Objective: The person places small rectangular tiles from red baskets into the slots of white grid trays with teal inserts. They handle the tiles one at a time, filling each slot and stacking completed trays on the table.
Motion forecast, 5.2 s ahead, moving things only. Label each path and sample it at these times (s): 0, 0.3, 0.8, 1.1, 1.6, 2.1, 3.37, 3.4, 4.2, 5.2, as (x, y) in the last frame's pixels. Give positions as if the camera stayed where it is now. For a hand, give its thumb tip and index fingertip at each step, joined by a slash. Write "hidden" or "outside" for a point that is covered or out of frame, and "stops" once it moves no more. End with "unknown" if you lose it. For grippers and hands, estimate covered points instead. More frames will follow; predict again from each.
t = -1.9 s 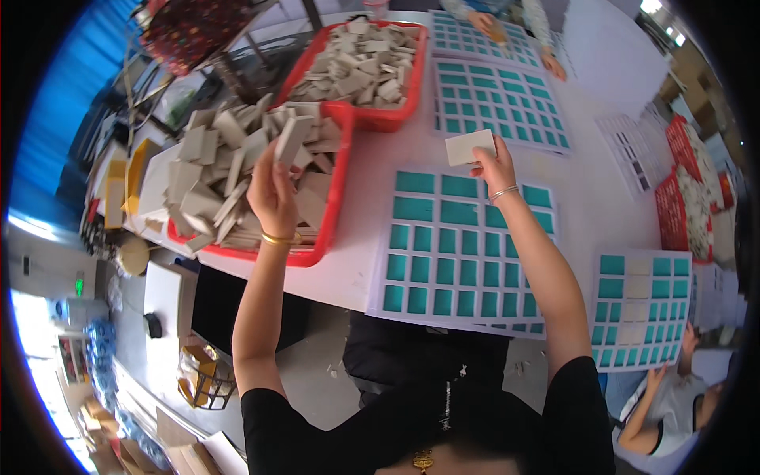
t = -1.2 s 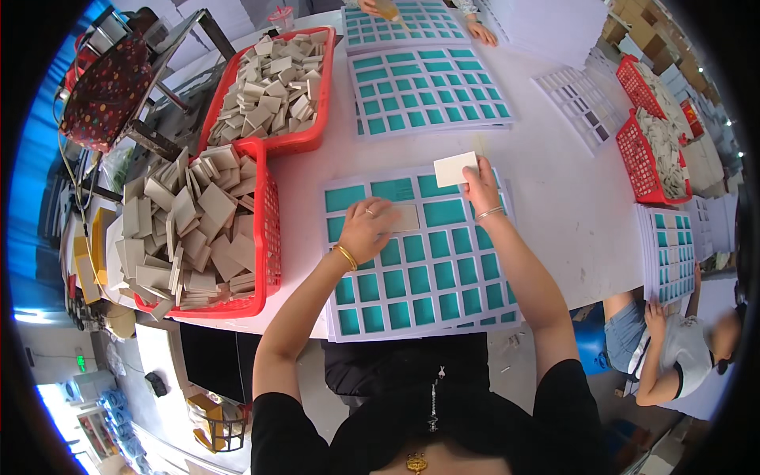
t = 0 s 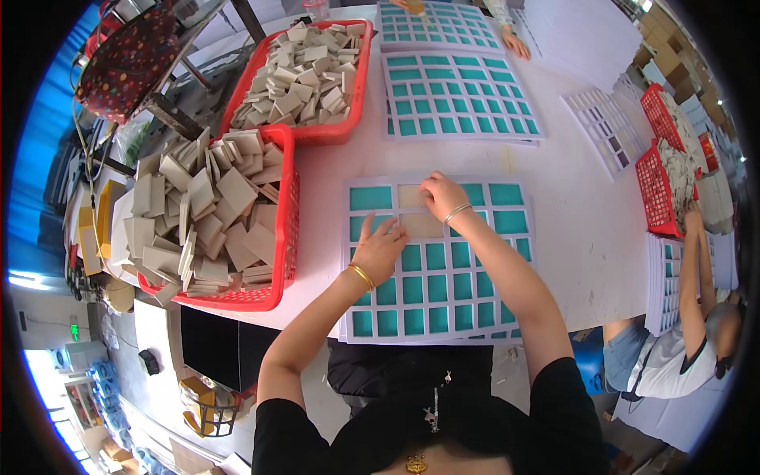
small beige tile: hidden hidden hidden hidden hidden hidden hidden hidden (393, 270) (415, 290)
left hand: (386, 252)/(405, 239) (396, 225)/(403, 226) (290, 109)/(273, 81) (284, 95)/(278, 91) (365, 118)/(364, 99) (418, 228)/(422, 212) (400, 256)/(399, 240) (403, 258)/(402, 241) (384, 262)/(378, 259) (407, 269)/(401, 252)
right hand: (425, 197)/(424, 195) (426, 210)/(419, 207) (426, 219)/(417, 211) (424, 221)/(419, 213) (422, 189)/(424, 171) (425, 216)/(422, 205) (431, 250)/(427, 236) (427, 251)/(421, 233) (423, 236)/(425, 230) (412, 265)/(416, 254)

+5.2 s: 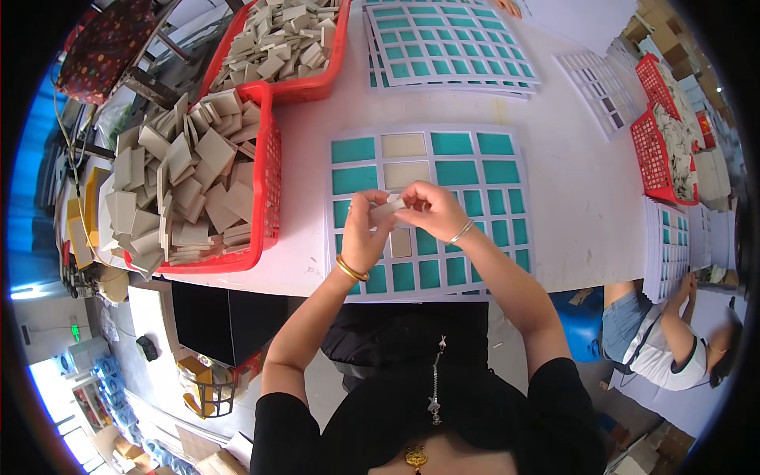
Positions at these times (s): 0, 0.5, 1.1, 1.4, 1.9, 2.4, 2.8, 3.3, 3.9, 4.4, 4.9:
white grid tray with teal inserts: (430, 208) (430, 208) (430, 208) (430, 208) (430, 208) (430, 208) (430, 208) (443, 203) (564, 227) (630, 260) (680, 281)
small beige tile: (387, 209) (427, 242) (427, 240) (427, 240) (429, 240) (429, 240) (429, 240) (429, 240) (429, 240) (429, 240) hidden
left hand: (392, 220)/(386, 202) (386, 258)/(394, 248) (397, 258)/(406, 246) (397, 257)/(405, 249) (390, 234)/(399, 212) (386, 230)/(395, 216) (335, 234)/(320, 209) (347, 252)/(330, 231) (405, 240)/(406, 216) (173, 212)/(162, 210) (342, 189)/(340, 175)
right hand: (398, 215)/(402, 204) (431, 236)/(425, 212) (434, 251)/(425, 230) (436, 253)/(431, 247) (428, 263)/(426, 250) (427, 268)/(424, 251) (504, 231)/(522, 211) (542, 247)/(546, 241) (638, 249)/(651, 247) (568, 190)/(576, 172) (437, 202)/(431, 177)

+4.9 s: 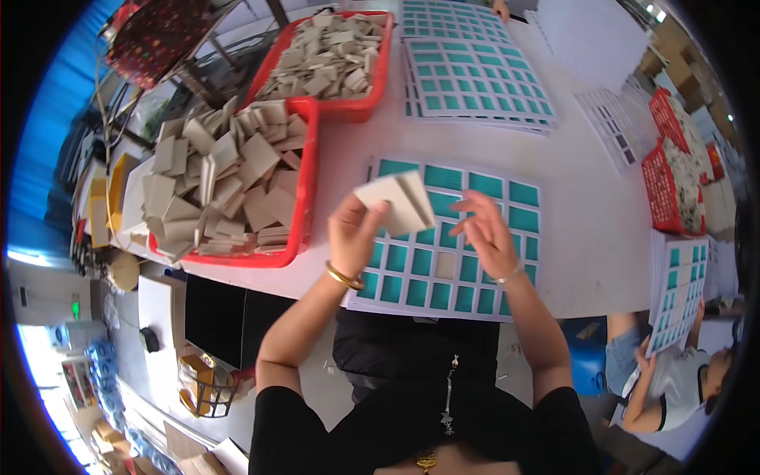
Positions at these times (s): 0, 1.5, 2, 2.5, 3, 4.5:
large beige rectangular tile: (406, 201) (442, 206) stops
large beige rectangular tile: (388, 207) (449, 176) stops
left hand: (384, 202)/(382, 189) (413, 218)/(425, 212) (426, 191)/(430, 190) (322, 71)/(322, 51) (317, 59)/(307, 51) (403, 224)/(405, 222)
right hand: (465, 222)/(462, 200) (459, 176)/(459, 169) (446, 192)/(441, 185) (442, 200)/(438, 188) (442, 202)/(439, 190) (455, 229)/(459, 221)

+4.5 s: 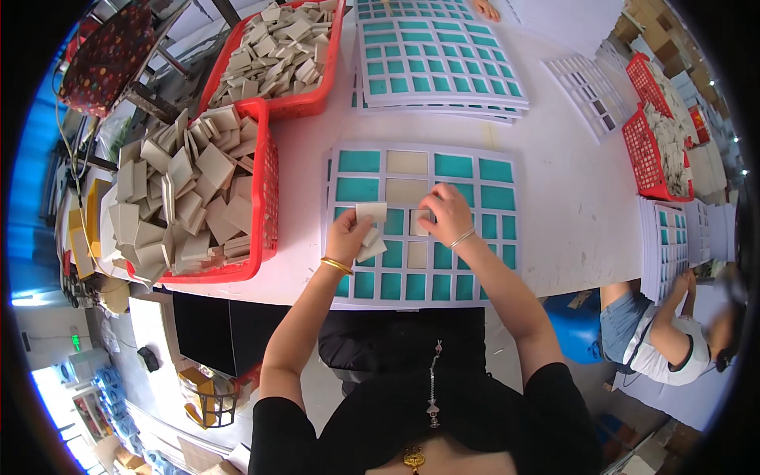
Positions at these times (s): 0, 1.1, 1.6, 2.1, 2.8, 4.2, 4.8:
white grid tray with teal inserts: (425, 223) (425, 223) (425, 223) (425, 223) (425, 223) (425, 223) (480, 220)
small beige tile: (372, 213) (393, 206) (394, 220) stops
small beige tile: (369, 236) (360, 244) (358, 240) (370, 234) (387, 248) (550, 231) (550, 231)
small beige tile: (372, 249) (367, 253) (368, 249) (368, 248) (369, 226) hidden hidden
left hand: (368, 215)/(371, 213) (356, 226)/(358, 227) (352, 223)/(352, 228) (356, 218)/(356, 220) (365, 206)/(365, 202) (332, 244)/(319, 242) (381, 237)/(371, 237)
right hand: (423, 214)/(426, 205) (400, 212)/(394, 191) (402, 215)/(401, 207) (386, 238)/(387, 229) (396, 250)/(395, 239) (493, 227)/(516, 206) (574, 244)/(575, 239)

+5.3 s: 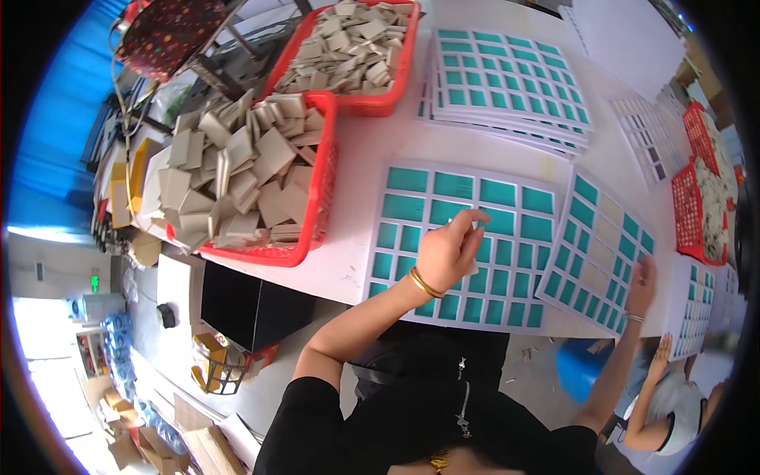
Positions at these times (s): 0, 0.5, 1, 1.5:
small beige tile: (470, 265) (467, 218) (464, 246) (462, 245)
left hand: (478, 233)/(485, 220) (342, 163)/(327, 137) (282, 152)/(288, 134) (267, 138)/(266, 126)
right hand: (635, 269)/(646, 257) (481, 224)/(481, 205) (472, 239)/(464, 232) (468, 243)/(465, 240)

